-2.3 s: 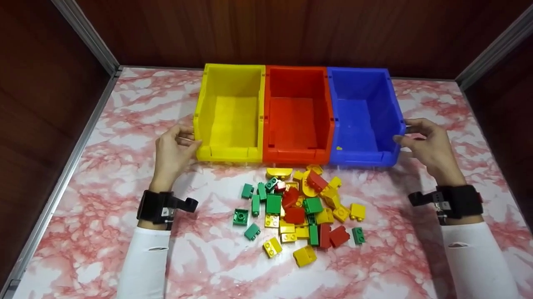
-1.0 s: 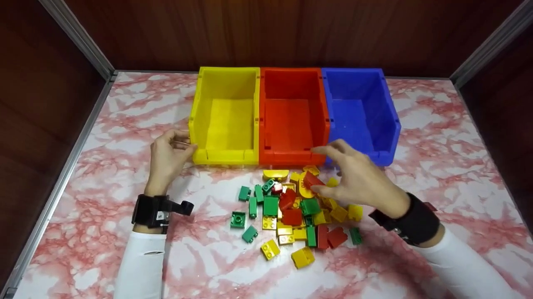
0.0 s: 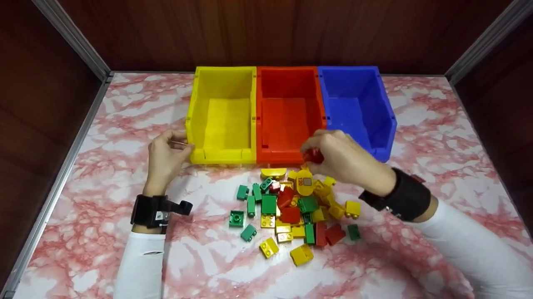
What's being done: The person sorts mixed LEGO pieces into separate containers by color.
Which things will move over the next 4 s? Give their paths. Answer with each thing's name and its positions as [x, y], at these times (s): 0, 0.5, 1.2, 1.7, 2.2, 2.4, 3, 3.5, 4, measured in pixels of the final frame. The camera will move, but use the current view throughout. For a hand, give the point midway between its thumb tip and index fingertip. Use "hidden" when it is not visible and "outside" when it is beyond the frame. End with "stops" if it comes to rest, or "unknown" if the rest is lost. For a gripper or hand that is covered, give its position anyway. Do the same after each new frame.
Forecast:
red brick: [313, 155] [294, 106] [274, 117] [277, 123] [281, 130] stops
right hand: [308, 161] [291, 109] [280, 120] [273, 114] [276, 111] [284, 126] [298, 179] [298, 189] [304, 178]

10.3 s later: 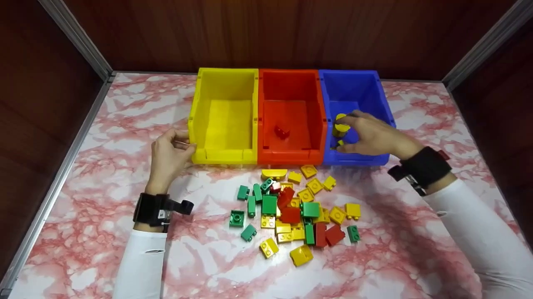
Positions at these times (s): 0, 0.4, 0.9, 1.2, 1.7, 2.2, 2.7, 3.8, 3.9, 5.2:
square yellow brick: [352, 211] [352, 211] [352, 211] [352, 211] [354, 209] [361, 179] [354, 125] [340, 118] stops
right hand: [341, 136] [349, 149] [354, 182] [349, 201] [348, 214] [358, 182] [350, 131] [342, 115] [343, 113] [335, 183]

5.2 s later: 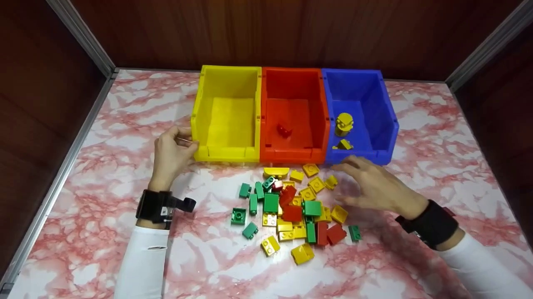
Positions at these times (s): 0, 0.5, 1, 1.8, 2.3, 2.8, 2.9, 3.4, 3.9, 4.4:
small yellow brick: [331, 182] [331, 182] [337, 180] [355, 134] [352, 137] [356, 143] stops
right hand: [337, 182] [330, 187] [337, 184] [361, 139] [360, 138] [350, 131] [350, 131] [351, 167] [337, 201] [337, 211]

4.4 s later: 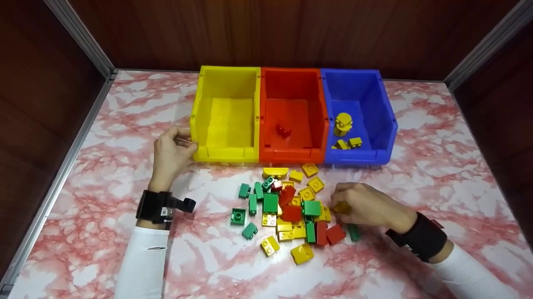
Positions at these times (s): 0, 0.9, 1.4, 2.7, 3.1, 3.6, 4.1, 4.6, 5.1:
square yellow brick: [341, 207] [356, 143] stops
small green brick: [353, 233] [353, 233] [353, 233] [353, 233] [353, 233] [354, 228] [344, 201] [302, 173] [263, 130]
right hand: [336, 211] [354, 145] [351, 137] [358, 166] [352, 210] [353, 229] [343, 203] [301, 175] [263, 133]

